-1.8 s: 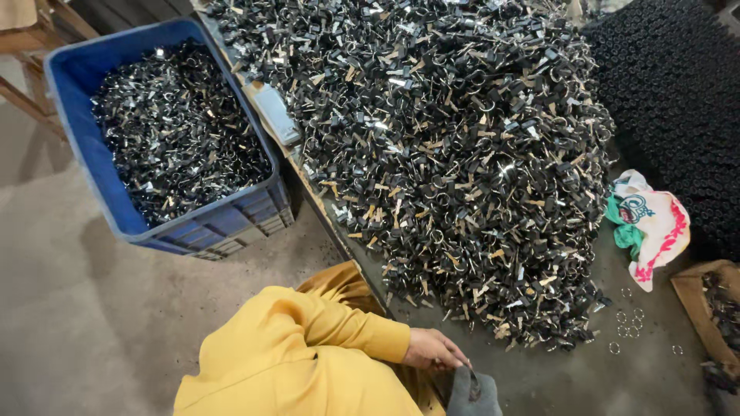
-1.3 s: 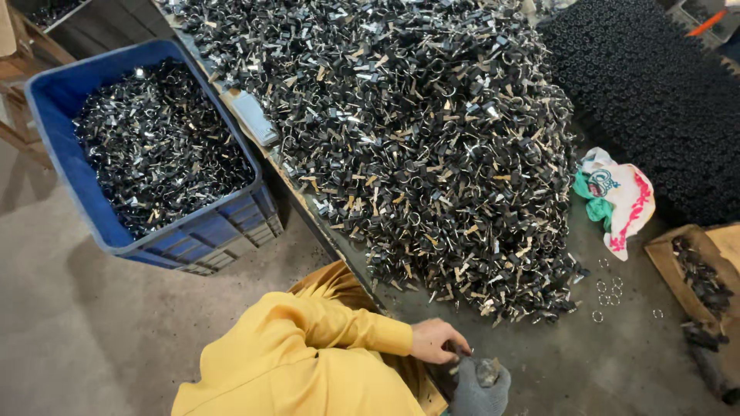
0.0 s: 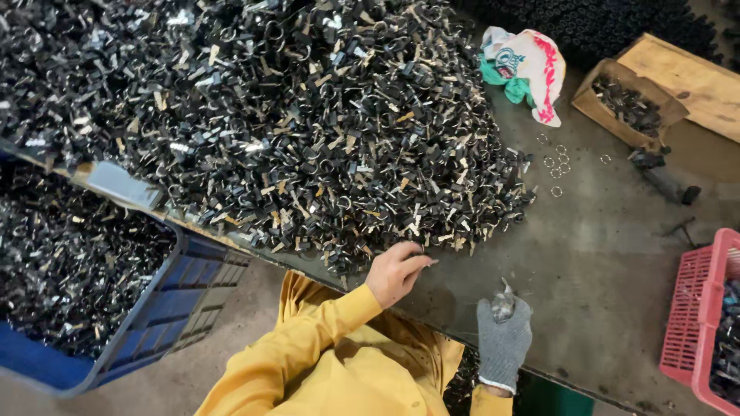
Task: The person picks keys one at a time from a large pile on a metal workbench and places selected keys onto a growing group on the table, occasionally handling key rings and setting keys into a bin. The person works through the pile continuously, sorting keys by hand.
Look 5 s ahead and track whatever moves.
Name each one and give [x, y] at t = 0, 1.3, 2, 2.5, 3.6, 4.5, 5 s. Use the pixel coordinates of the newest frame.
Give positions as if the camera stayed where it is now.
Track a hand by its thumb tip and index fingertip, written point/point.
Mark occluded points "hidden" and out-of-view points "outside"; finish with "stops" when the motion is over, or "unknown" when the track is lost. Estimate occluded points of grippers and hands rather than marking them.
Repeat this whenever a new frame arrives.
small metal hand tool: [503, 304] hidden hidden [425, 274] [433, 298] [428, 293] [423, 303]
left hand: [421, 265]/[430, 259] [393, 269]/[402, 256] [389, 266]/[397, 254] [389, 262]/[397, 253] [413, 290]/[416, 281] [410, 293]/[415, 287] [407, 291]/[419, 275]
right hand: [485, 302]/[507, 298] [381, 267]/[381, 251] [374, 275]/[374, 261] [425, 282]/[427, 269] [427, 300]/[440, 301] [428, 298]/[436, 294] [424, 305]/[437, 302]

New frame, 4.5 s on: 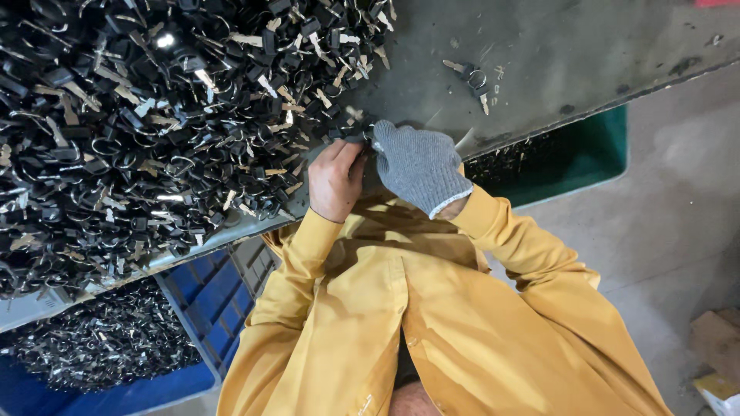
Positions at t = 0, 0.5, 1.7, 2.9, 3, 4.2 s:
small metal hand tool: [377, 146] [379, 161] [390, 154] [381, 149] [377, 145] [374, 145]
black-headed keys on a ring: [362, 132] [365, 138] [369, 153] [375, 134] [375, 132] [370, 131]
left hand: [362, 157]/[362, 148] [359, 156]/[356, 132] [371, 165]/[370, 138] [365, 158]/[364, 152] [365, 158]/[364, 152] [358, 152]/[357, 141]
right hand: [381, 152]/[386, 140] [382, 162]/[392, 148] [383, 174]/[382, 156] [383, 158]/[392, 146] [382, 154]/[391, 143] [387, 154]/[399, 144]

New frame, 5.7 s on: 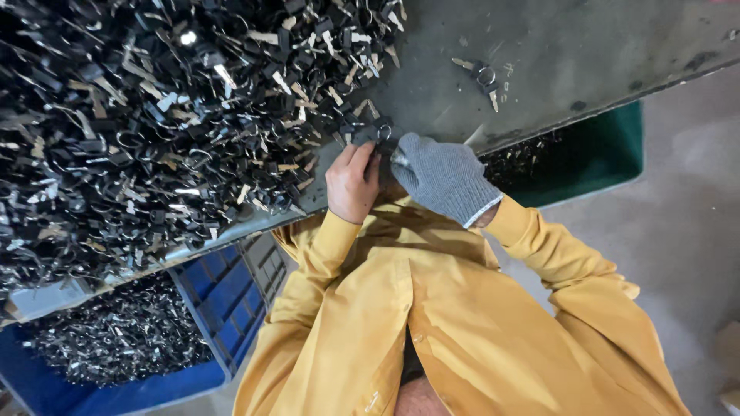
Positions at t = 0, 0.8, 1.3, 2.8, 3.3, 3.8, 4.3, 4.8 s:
small metal hand tool: [398, 157] [403, 143] [417, 129] hidden hidden [388, 158] [393, 161] [409, 142]
black-headed keys on a ring: [380, 129] [387, 125] [462, 74] stops
black-headed keys on a ring: hidden hidden [360, 124] [388, 123] [384, 121] [384, 119] [378, 147] [387, 143]
left hand: [375, 157]/[373, 144] [349, 149]/[362, 120] [354, 149]/[369, 124] [372, 152]/[374, 140] [371, 152]/[374, 133] [368, 152]/[371, 130] [370, 158]/[370, 131] [372, 161]/[375, 143]
right hand: [395, 163]/[411, 153] [395, 153]/[407, 122] [405, 139]/[421, 109] [396, 151]/[402, 134] [397, 161]/[405, 143] [390, 157]/[397, 142] [382, 168]/[392, 146] [389, 160]/[407, 125]

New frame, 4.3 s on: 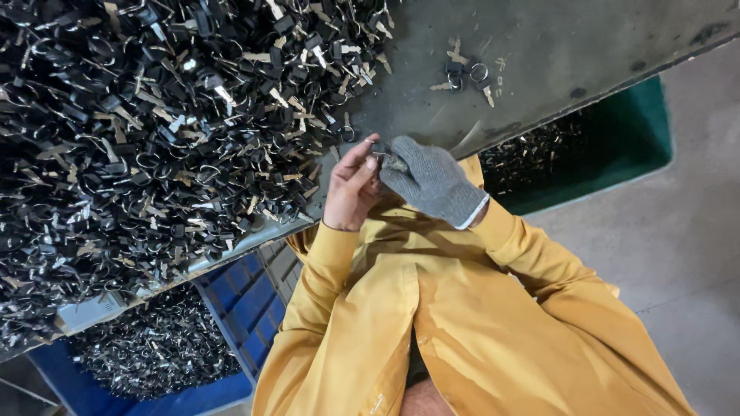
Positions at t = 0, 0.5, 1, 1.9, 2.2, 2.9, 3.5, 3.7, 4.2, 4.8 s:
small metal hand tool: [392, 163] [409, 144] [403, 142] [394, 151] [391, 152] [389, 154] [387, 155] [386, 156] [387, 164] [394, 167]
black-headed keys on a ring: [378, 151] [387, 147] [382, 134] [379, 140] [380, 140] [371, 142] [374, 150] stops
left hand: [373, 163]/[371, 137] [374, 166]/[375, 149] [376, 159]/[377, 139] [371, 158]/[369, 149] [373, 168]/[375, 150] [366, 161]/[364, 149] [368, 164]/[367, 152] [370, 164]/[367, 152] [371, 171]/[373, 148] [372, 166]/[366, 145]
right hand: [382, 170]/[389, 149] [390, 164]/[405, 128] [403, 152]/[413, 135] [390, 156]/[403, 145] [389, 161]/[396, 143] [393, 166]/[403, 151] [393, 161]/[402, 149] [389, 166]/[399, 148] [386, 173]/[393, 157] [395, 178]/[398, 156]

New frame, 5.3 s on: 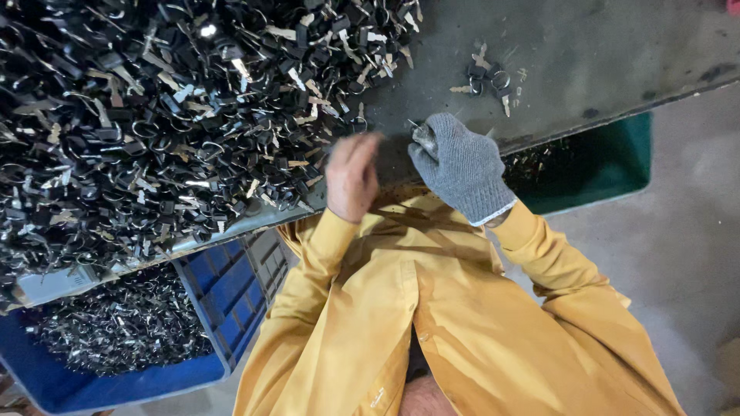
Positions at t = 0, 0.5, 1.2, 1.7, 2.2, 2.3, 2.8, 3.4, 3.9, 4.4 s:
small metal hand tool: [424, 138] [420, 135] [398, 152] hidden hidden hidden hidden hidden hidden hidden
black-headed keys on a ring: [416, 131] [483, 94] stops
black-headed keys on a ring: [361, 121] [389, 128] [391, 126] [391, 124] [389, 125] [388, 124] [395, 131] stops
left hand: [370, 158]/[379, 132] [382, 144]/[379, 128] [377, 154]/[373, 144] [372, 155]/[373, 143] [371, 150]/[370, 140] [370, 149]/[371, 139] [374, 155]/[378, 143] [378, 157]/[380, 143] stops
right hand: [410, 152]/[426, 133] [409, 150]/[420, 112] [394, 160]/[406, 147] [395, 159]/[402, 147] [392, 154]/[399, 141] [393, 153]/[399, 138] [397, 161]/[406, 146] [397, 159]/[409, 149] [398, 160]/[411, 150] [409, 159]/[411, 147]

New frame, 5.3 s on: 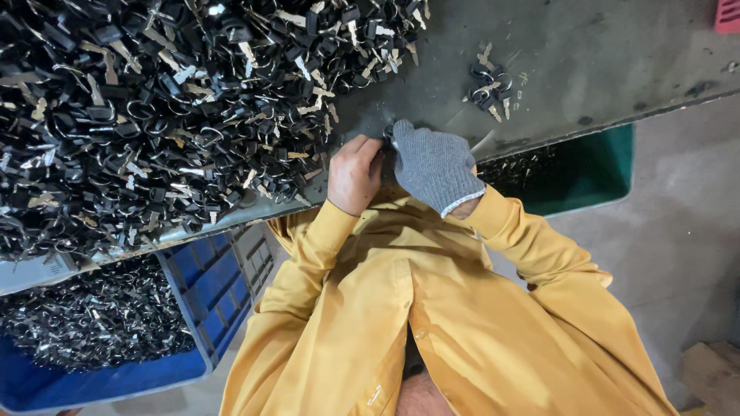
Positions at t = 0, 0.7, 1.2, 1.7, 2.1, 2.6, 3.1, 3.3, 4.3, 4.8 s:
small metal hand tool: hidden hidden [402, 160] [394, 152] [416, 162] [405, 148] [400, 145] [397, 144] [409, 142] [448, 110]
black-headed keys on a ring: [388, 129] [389, 124] [391, 124] [393, 123] [394, 120] [379, 130] [376, 129] [376, 126] [401, 116] [468, 80]
left hand: [379, 155]/[381, 145] [372, 160]/[383, 138] [378, 154]/[376, 136] [373, 161]/[382, 138] [381, 147]/[399, 124] [379, 153]/[378, 140] [375, 152]/[378, 139] [375, 150]/[367, 119] [354, 125]/[368, 87] [359, 125]/[366, 101]
right hand: [395, 151]/[406, 141] [392, 163]/[400, 142] [399, 167]/[412, 152] [392, 162]/[399, 145] [405, 174]/[415, 146] [402, 156]/[413, 145] [391, 147]/[402, 135] [394, 151]/[410, 140] [400, 153]/[415, 126] [431, 124]/[450, 96]

